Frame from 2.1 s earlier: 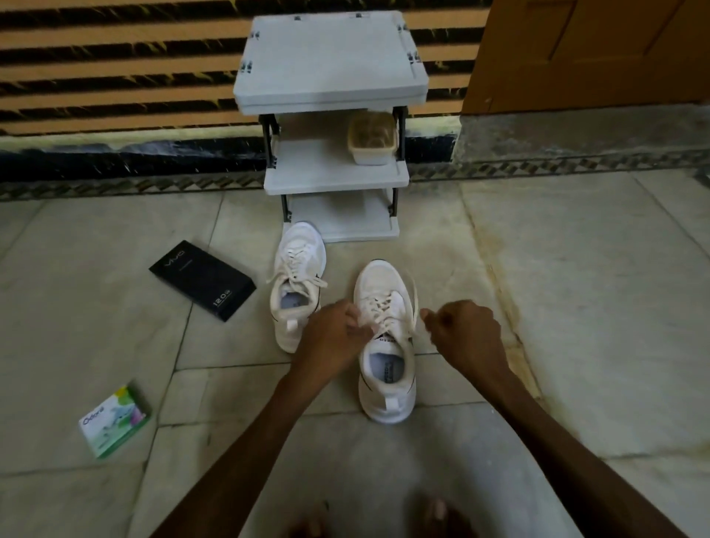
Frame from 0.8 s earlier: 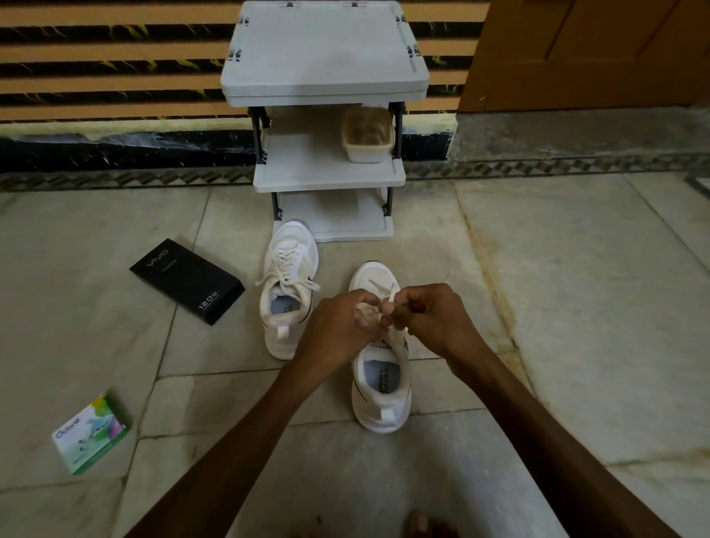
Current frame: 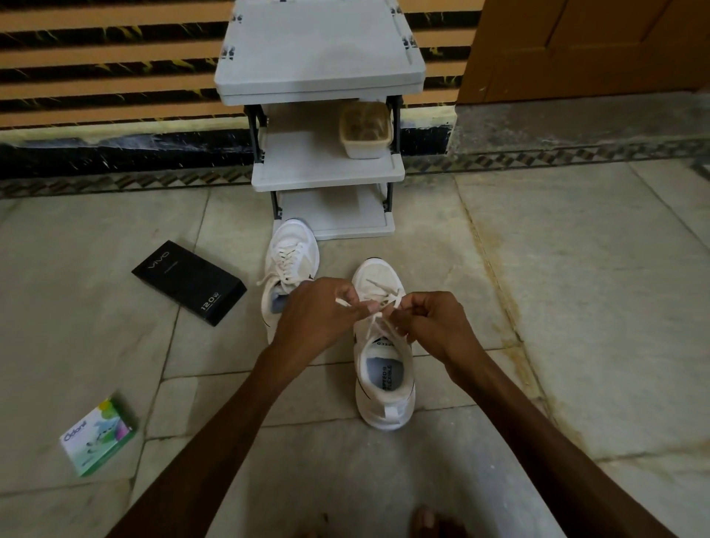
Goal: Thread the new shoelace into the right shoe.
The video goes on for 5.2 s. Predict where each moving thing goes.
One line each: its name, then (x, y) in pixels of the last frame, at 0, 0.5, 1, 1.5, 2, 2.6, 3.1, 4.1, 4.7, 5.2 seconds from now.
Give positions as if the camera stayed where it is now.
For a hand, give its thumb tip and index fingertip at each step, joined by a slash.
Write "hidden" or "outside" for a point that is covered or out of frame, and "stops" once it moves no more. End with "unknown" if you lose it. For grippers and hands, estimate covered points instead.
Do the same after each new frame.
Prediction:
white shoelace: (379, 310) (379, 335) (383, 335) (381, 332) (386, 317) (382, 315) (385, 317) (374, 325) (379, 329) (377, 319)
left hand: (380, 302)/(357, 314) (348, 327)/(334, 323) (368, 341)/(368, 341) (362, 329)/(366, 339) (380, 305)/(380, 290) (382, 317)/(385, 293) (378, 319)/(382, 311) (374, 310)/(382, 321) (355, 306)/(341, 305) (365, 296)/(368, 299)
right hand: (389, 310)/(389, 318) (417, 337)/(425, 348) (404, 343)/(399, 339) (415, 336)/(405, 348) (405, 301)/(388, 304) (394, 305)/(382, 315) (393, 320)/(380, 307) (379, 333)/(378, 314) (418, 355)/(406, 344) (399, 305)/(387, 317)

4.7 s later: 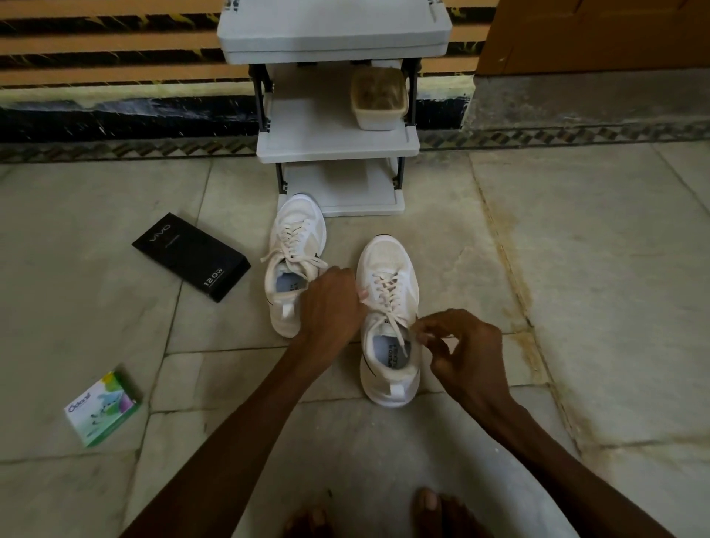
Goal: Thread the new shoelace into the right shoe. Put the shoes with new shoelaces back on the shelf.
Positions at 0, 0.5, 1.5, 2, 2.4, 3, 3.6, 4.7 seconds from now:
white sneaker (right foot): (388, 321) (388, 321) (395, 320) (396, 320) (394, 317) (352, 277) (338, 261) outside
white sneaker (left foot): (294, 264) (294, 264) (294, 264) (294, 264) (294, 264) (291, 262) (292, 262) outside
white shoelace: (388, 311) (388, 302) (400, 306) (401, 307) (397, 302) (351, 262) (340, 247) outside
left hand: (363, 286)/(350, 285) (375, 276)/(379, 279) (391, 298)/(380, 306) (385, 304)/(379, 307) (389, 298)/(385, 311) (312, 305)/(305, 281) (305, 322)/(304, 288) outside
right hand: (429, 339)/(417, 327) (411, 287)/(397, 299) (414, 298)/(416, 327) (417, 303)/(419, 331) (392, 337)/(396, 343) (343, 331)/(346, 306) (337, 313)/(340, 273) outside

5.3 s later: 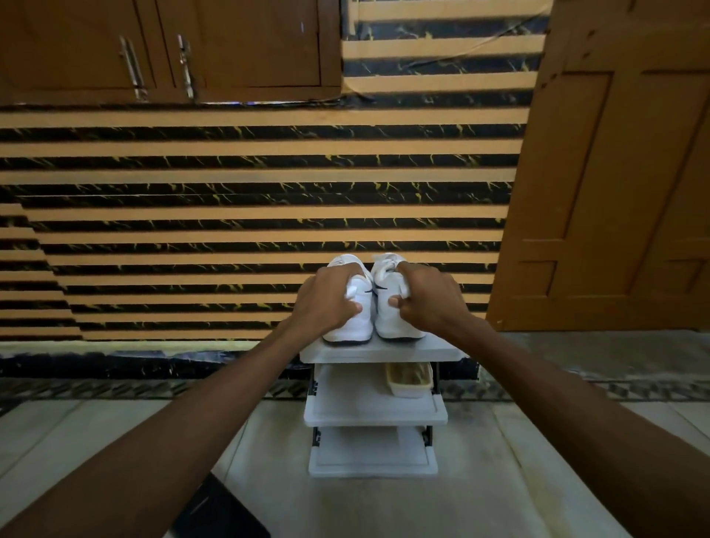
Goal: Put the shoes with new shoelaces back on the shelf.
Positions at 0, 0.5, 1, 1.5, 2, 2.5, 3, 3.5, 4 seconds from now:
white sneaker (right foot): (395, 297) (378, 179) (378, 179) (378, 179) (378, 179) (378, 179) (378, 179) hidden hidden
black Vivo box: (220, 514) (220, 514) outside (185, 480) outside outside outside (312, 70) (316, 79)
small green and white Odonil box: hidden hidden outside outside outside outside outside (275, 87) (290, 92)
left hand: (360, 304)/(359, 274) (308, 382)/(299, 352) outside outside outside outside outside (260, 87)/(279, 88) (274, 96)/(290, 94)
right hand: (388, 296)/(396, 265) (366, 381)/(370, 362) outside/(217, 534) outside/(219, 476) outside outside outside (282, 67)/(328, 72) (288, 83)/(318, 82)

